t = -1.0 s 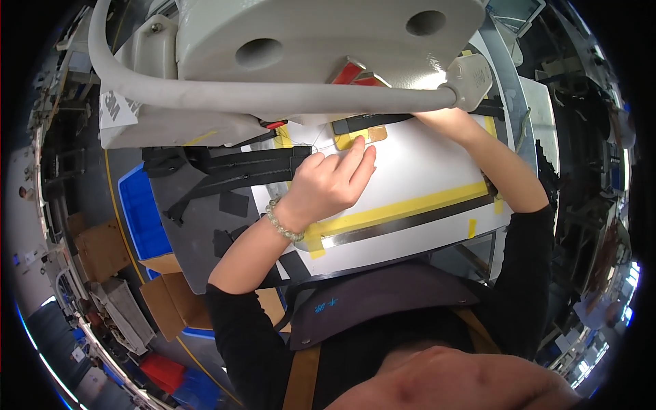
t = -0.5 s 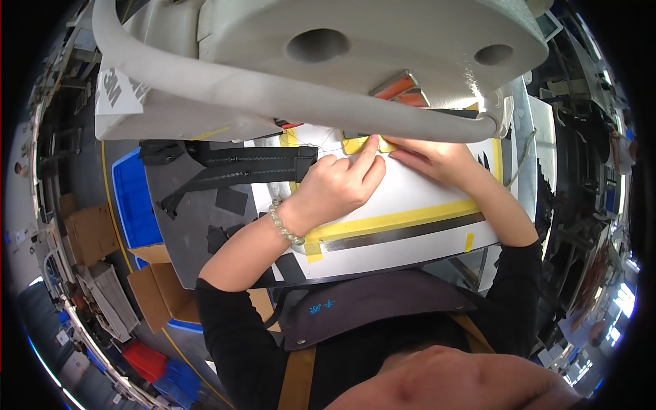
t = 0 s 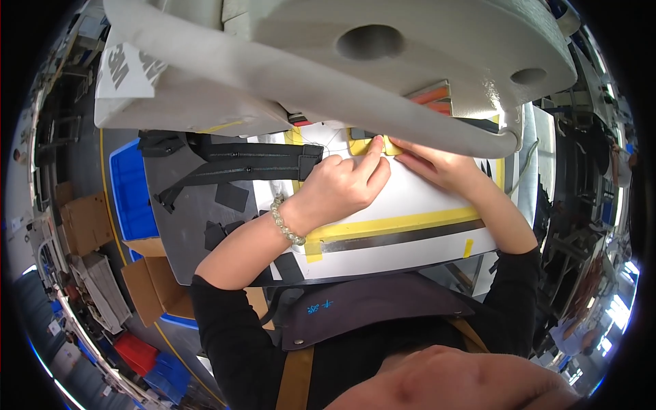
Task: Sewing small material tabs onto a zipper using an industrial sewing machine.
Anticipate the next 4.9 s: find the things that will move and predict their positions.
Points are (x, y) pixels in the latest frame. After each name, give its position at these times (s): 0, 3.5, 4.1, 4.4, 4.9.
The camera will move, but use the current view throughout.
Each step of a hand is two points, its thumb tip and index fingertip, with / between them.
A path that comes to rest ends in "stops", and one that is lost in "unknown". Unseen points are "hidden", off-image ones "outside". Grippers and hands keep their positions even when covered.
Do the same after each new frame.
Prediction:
yellow-taped hinged jig flap: (390, 146) (389, 139) (383, 129) (385, 122) (382, 124)
left hand: (369, 171)/(368, 164) (351, 165)/(378, 135) (341, 167)/(364, 135) (348, 163)/(372, 129) (352, 165)/(374, 131)

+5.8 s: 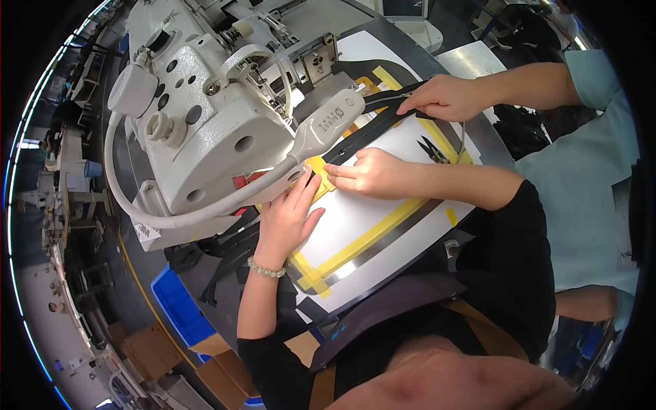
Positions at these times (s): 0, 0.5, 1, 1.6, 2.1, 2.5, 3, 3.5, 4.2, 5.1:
black zipper with end tab: (364, 136) (364, 136) (364, 136) (364, 136) (364, 136) (364, 136) (364, 136) (364, 136) (340, 152) (338, 154)

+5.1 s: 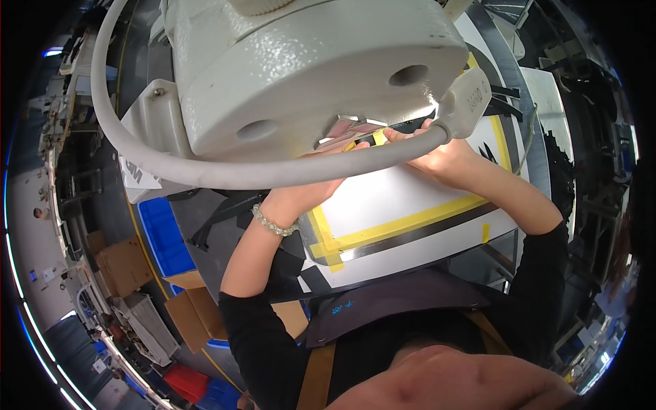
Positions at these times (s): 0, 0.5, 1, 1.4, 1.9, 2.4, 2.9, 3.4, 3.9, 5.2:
metal thread snips: (488, 155) (488, 155) (488, 155) (488, 155) (488, 155) (488, 155) (492, 164) (496, 170) (443, 140) (410, 130)
yellow-taped hinged jig flap: (379, 138) (381, 144) (381, 140) (384, 145) (387, 150) (385, 144) (386, 140) (384, 139) (390, 128) (355, 135)
black zipper with end tab: (414, 125) hidden hidden hidden hidden (405, 138) stops
left hand: (360, 169)/(373, 144) (357, 171)/(367, 146) (352, 163)/(372, 138) (357, 171)/(354, 155) (354, 173)/(366, 144) (356, 167)/(361, 147) (361, 172)/(356, 164) (371, 184)/(376, 164) (376, 178)/(387, 142) (377, 165)/(371, 126)
right hand: (413, 155)/(402, 146) (407, 154)/(399, 146) (411, 152)/(390, 141) (409, 153)/(393, 140) (408, 152)/(391, 143) (405, 148)/(389, 138) (466, 170)/(472, 155) (497, 184)/(507, 180) (468, 146)/(467, 135) (437, 121)/(421, 118)

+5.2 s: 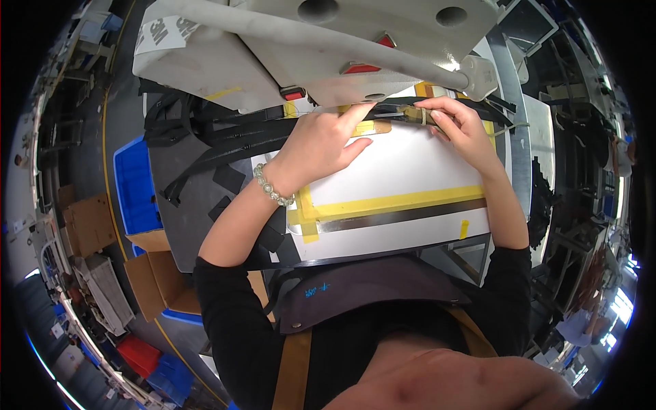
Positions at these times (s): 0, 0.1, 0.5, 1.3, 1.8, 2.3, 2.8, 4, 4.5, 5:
metal thread snips: (408, 115) (415, 131) (448, 194) stops
yellow-taped hinged jig flap: (354, 109) (352, 109) (382, 116) (381, 124) (380, 123) (379, 122) (384, 124) (384, 135) stops
left hand: (368, 142)/(370, 103) (369, 143)/(373, 104) (370, 156)/(373, 138) (331, 162)/(346, 122) (334, 156)/(335, 128) (331, 145)/(355, 118) (321, 148)/(342, 127) (336, 155)/(352, 124) stops
right hand: (435, 112)/(419, 107) (445, 119)/(430, 116) (415, 140)/(409, 126) (397, 141)/(393, 126) (397, 141)/(394, 126) (404, 135)/(394, 125) (412, 126)/(402, 114) (416, 134)/(407, 118) (416, 131)/(397, 117) (413, 131)/(409, 119)

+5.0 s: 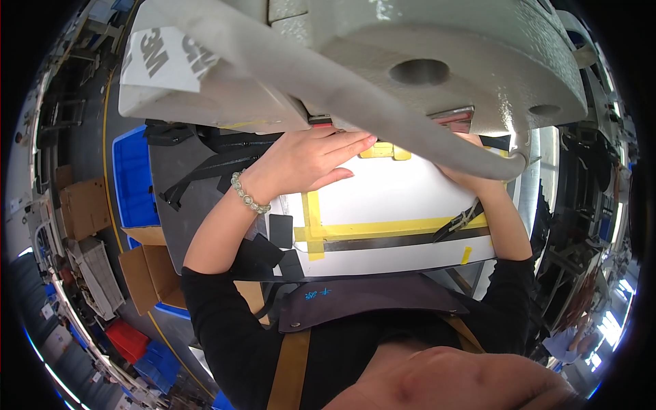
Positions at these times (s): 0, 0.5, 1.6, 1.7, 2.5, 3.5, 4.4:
yellow-taped hinged jig flap: (401, 153) (401, 148) (398, 141) (397, 141) hidden (397, 148) (388, 147)
left hand: (348, 171)/(373, 139) (348, 170)/(371, 138) (350, 166)/(357, 146) (351, 166)/(359, 146) (357, 175)/(364, 143) (357, 155)/(382, 133) (356, 154)/(381, 134)
right hand: (429, 153)/(427, 140) (424, 156)/(408, 137) (420, 157)/(403, 137) (420, 157)/(403, 137) (414, 159)/(411, 144) (412, 163)/(403, 140) (404, 159)/(395, 137)

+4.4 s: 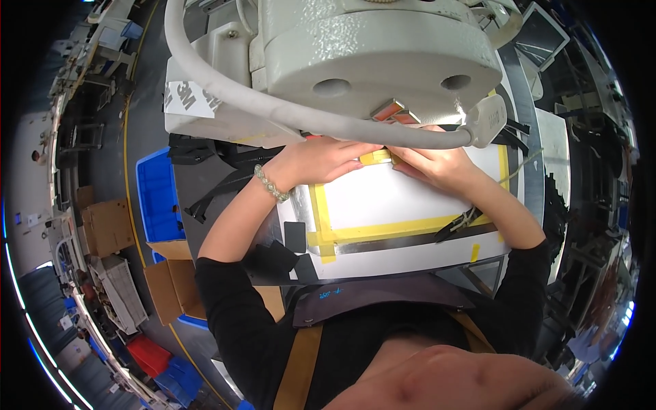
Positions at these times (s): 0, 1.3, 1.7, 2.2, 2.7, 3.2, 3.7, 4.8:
left hand: (360, 165)/(380, 144) (354, 169)/(378, 147) (354, 168)/(381, 145) (360, 167)/(384, 145) (359, 166)/(384, 145) (351, 167)/(370, 143) (356, 168)/(374, 141) (358, 168)/(365, 146)

